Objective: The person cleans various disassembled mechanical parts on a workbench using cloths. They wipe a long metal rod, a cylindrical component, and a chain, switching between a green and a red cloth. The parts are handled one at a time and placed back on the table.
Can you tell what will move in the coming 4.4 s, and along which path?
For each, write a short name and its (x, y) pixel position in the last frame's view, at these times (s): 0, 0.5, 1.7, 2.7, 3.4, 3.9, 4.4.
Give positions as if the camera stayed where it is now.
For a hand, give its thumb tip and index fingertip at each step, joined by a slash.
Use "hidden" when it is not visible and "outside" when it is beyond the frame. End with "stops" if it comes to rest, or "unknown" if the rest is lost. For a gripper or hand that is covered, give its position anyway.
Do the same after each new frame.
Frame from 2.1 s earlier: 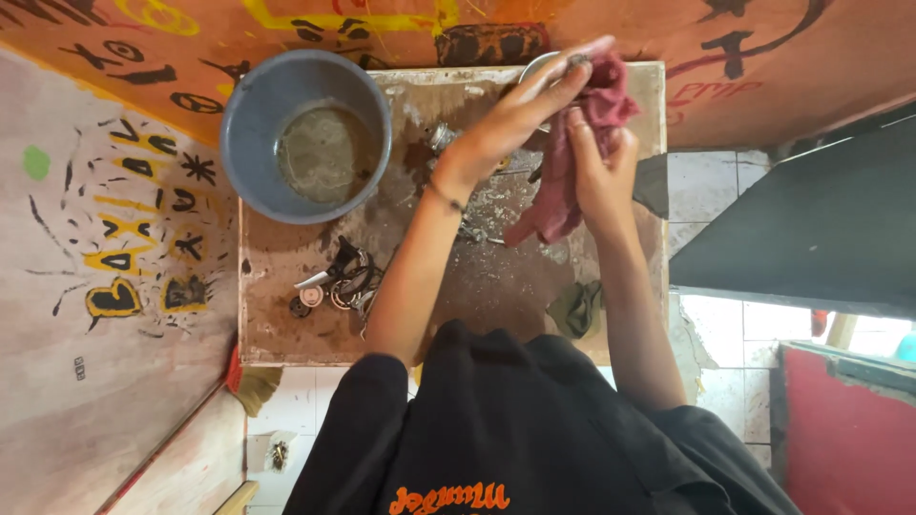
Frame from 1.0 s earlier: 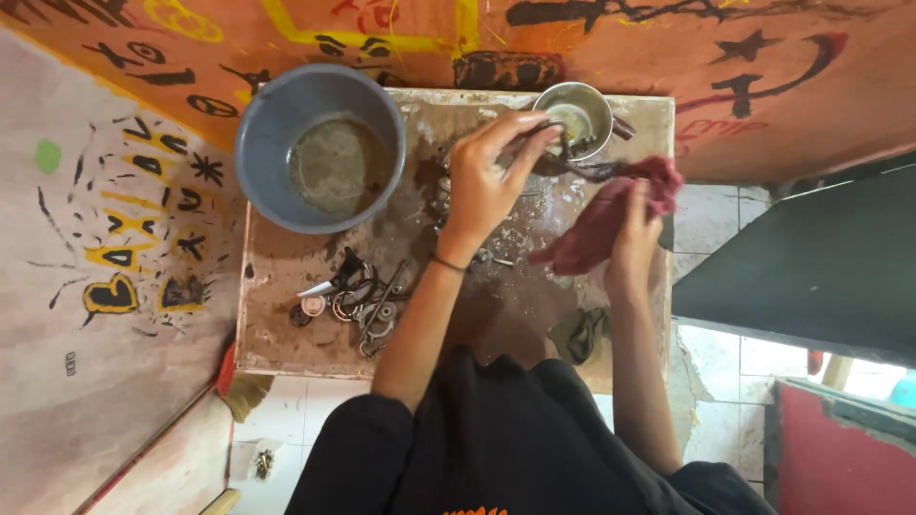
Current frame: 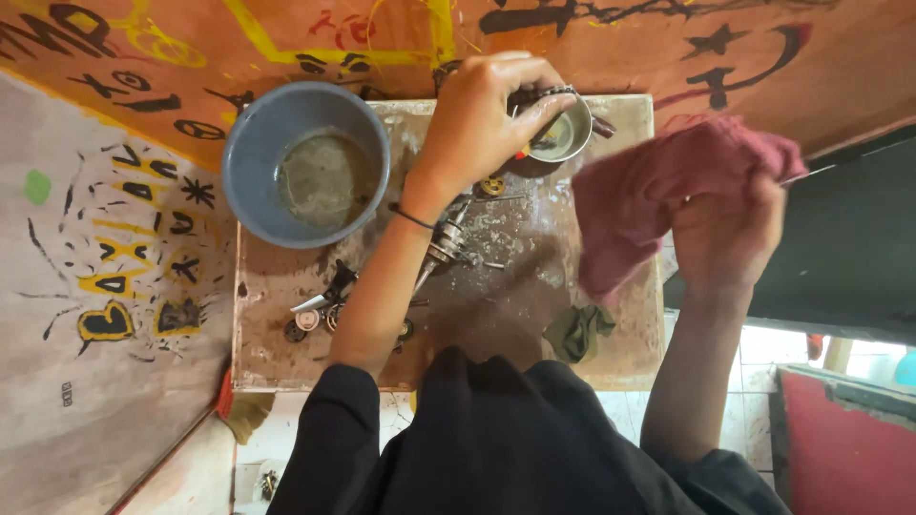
red cloth: (666, 179) (647, 138) (583, 202) (625, 225) (603, 233) (560, 215) (556, 217)
metal chain loop: (538, 103) (621, 110) (574, 206) (631, 219) (634, 226) hidden hidden
left hand: (574, 103)/(558, 91) (638, 123)/(631, 104) (494, 264)/(494, 260) (482, 217)/(487, 202) (416, 202)/(418, 162) (560, 233)/(550, 204) (565, 231)/(563, 210)
right hand: (764, 174)/(735, 122) (624, 146)/(641, 118) (628, 173)/(611, 177) (722, 189)/(703, 170) (717, 195)/(686, 184) (604, 205)/(584, 190) (583, 211)/(573, 208)

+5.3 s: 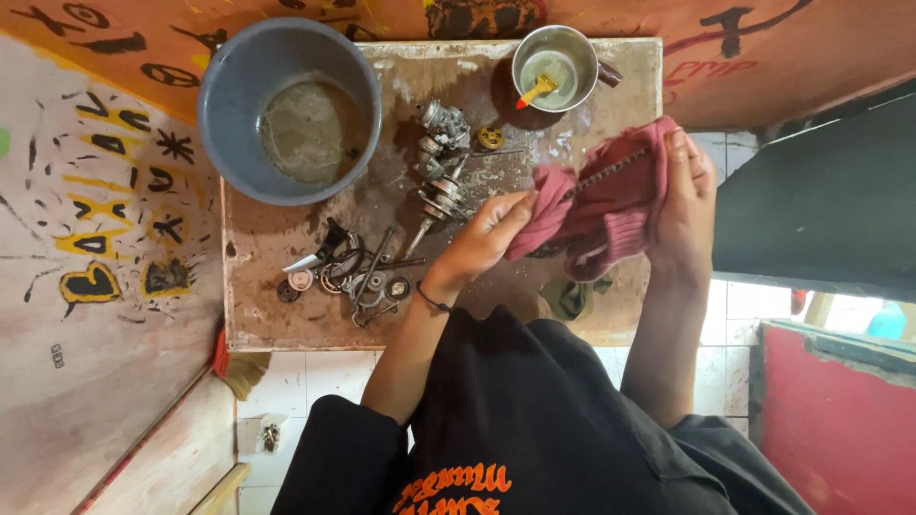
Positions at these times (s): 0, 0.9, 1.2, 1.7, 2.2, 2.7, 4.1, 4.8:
red cloth: (604, 203) (577, 153) (619, 166) (567, 180) (608, 206) (605, 192) (643, 174) (655, 166)
metal chain loop: (608, 172) (530, 114) (548, 128) (575, 148) (600, 166) (611, 150) (611, 141) (600, 138)
left hand: (531, 202)/(557, 199) (446, 76)/(472, 38) (543, 123)/(560, 102) (580, 130)/(596, 116) (518, 177)/(531, 198) (536, 143)/(529, 167) (551, 191)/(542, 165) (592, 129)/(633, 96)
right hand: (680, 133)/(645, 134) (693, 154)/(665, 140) (738, 147)/(693, 119) (589, 161)/(585, 126) (688, 160)/(655, 151) (707, 144)/(669, 141) (701, 127)/(686, 102) (718, 147)/(688, 161)

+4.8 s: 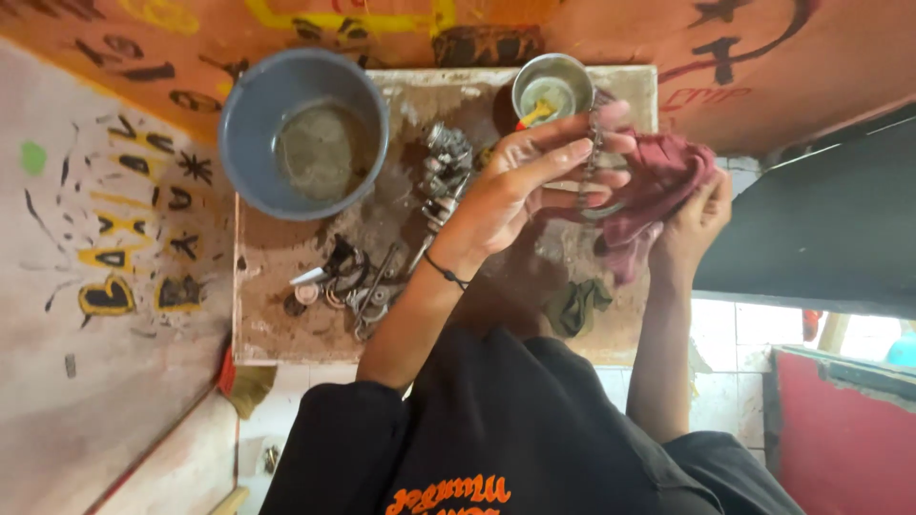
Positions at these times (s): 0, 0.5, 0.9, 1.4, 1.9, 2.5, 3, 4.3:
red cloth: (651, 186) (727, 218) (767, 226) (614, 133) (586, 197) (567, 216) (567, 231) (559, 256)
metal chain loop: (591, 154) (589, 104) (579, 132) (606, 102) (616, 138) (566, 146) (561, 171) hidden
left hand: (583, 146)/(622, 117) (588, 126)/(580, 105) (557, 90)/(571, 84) (609, 118)/(612, 102) (593, 118)/(571, 118) (593, 114)/(545, 134) (593, 112)/(555, 131) (655, 184)/(594, 180)
right hand: (711, 169)/(683, 182) (818, 213)/(805, 164) (741, 249)/(782, 213) (596, 159)/(632, 110) (616, 164)/(612, 152) (607, 180)/(585, 174) (598, 194)/(584, 211) (619, 181)/(600, 164)

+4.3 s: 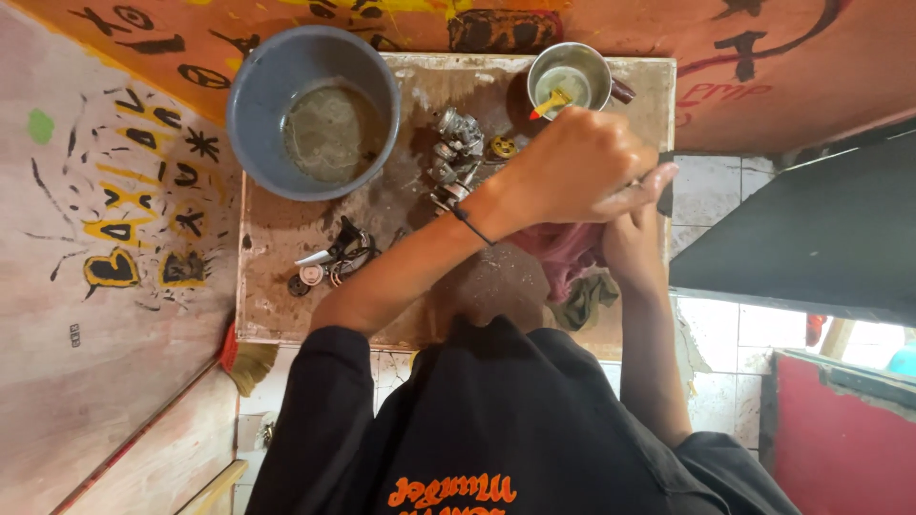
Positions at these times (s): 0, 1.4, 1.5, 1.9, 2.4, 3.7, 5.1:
red cloth: (564, 250) (624, 196) (633, 205) (641, 208) (621, 209) (587, 171) (540, 249)
metal chain loop: hidden (632, 161) (625, 169) (641, 169) (606, 155) (530, 115) (566, 192)
left hand: (666, 179)/(602, 174) (600, 285)/(604, 269) (604, 294)/(607, 275) (591, 203)/(579, 172) (570, 178)/(547, 199) outside/(509, 51) (555, 173)/(565, 171)
right hand: (627, 175)/(608, 155) (697, 182)/(661, 140) (725, 199)/(679, 155) (794, 194)/(677, 161) (691, 168)/(628, 151) (637, 194)/(598, 158) (530, 230)/(533, 226)

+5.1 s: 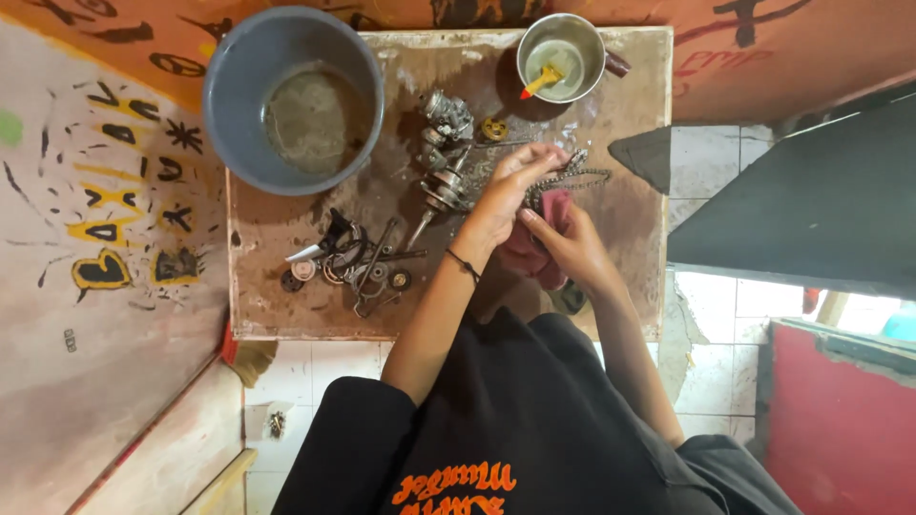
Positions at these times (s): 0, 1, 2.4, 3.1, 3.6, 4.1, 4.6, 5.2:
red cloth: (538, 236) (567, 226) (635, 184) (625, 142) (694, 171) (595, 178) (592, 180) (590, 224)
metal chain loop: (564, 176) (532, 132) (555, 117) (560, 124) (562, 129) (567, 133) (576, 146) (588, 162)
left hand: (553, 157)/(562, 154) (505, 91)/(544, 78) (523, 53)/(591, 36) (566, 86)/(608, 83) (535, 72)/(597, 123) (551, 64)/(640, 62) (574, 77)/(651, 59) (553, 80)/(627, 93)
right hand: (528, 217)/(531, 213) (609, 195)/(586, 180) (727, 171)/(671, 123) (641, 185)/(683, 107) (788, 181)/(737, 113) (630, 176)/(607, 135) (593, 192)/(593, 144) (617, 160)/(586, 158)

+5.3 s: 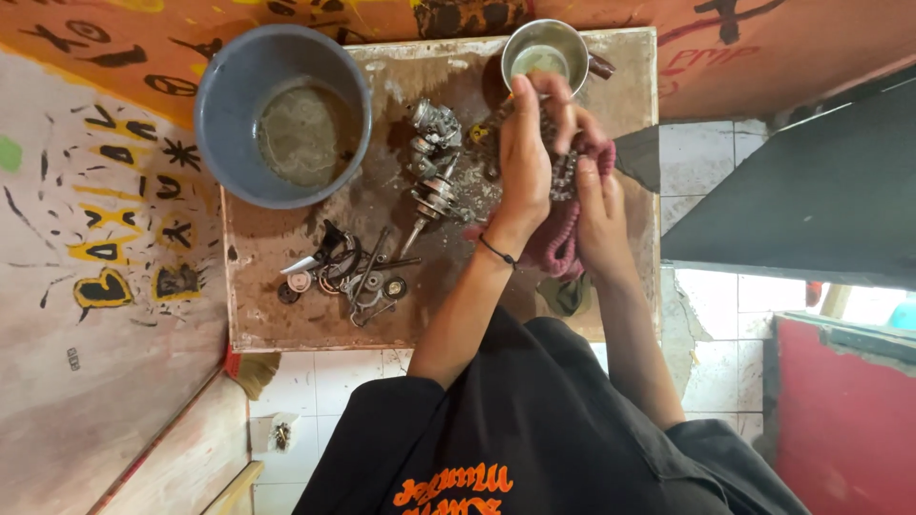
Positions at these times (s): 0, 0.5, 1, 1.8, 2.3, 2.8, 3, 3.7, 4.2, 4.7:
red cloth: (570, 222) (582, 208) (565, 159) (600, 142) (653, 143) (609, 187) (622, 185) (599, 186) (540, 193) (541, 147)
metal chain loop: (558, 157) (525, 137) (531, 134) (538, 114) (567, 140) (578, 140) (566, 140) (573, 160) (543, 137) hidden
left hand: (511, 85)/(568, 99) (452, 88)/(499, 110) (499, 76)/(544, 83) (571, 167)/(565, 151) (591, 194)/(575, 176) (607, 211)/(559, 187) (581, 200)/(550, 187) (571, 182)/(565, 159) (534, 109)/(549, 114) (507, 92)/(544, 94)
right hand: (589, 165)/(571, 156) (610, 172)/(587, 169) (567, 159)/(571, 147) (597, 147)/(610, 128) (675, 104)/(670, 112) (622, 148)/(607, 142) (659, 142)/(643, 130) (631, 147)/(615, 137) (541, 174)/(546, 161) (537, 159)/(546, 147)

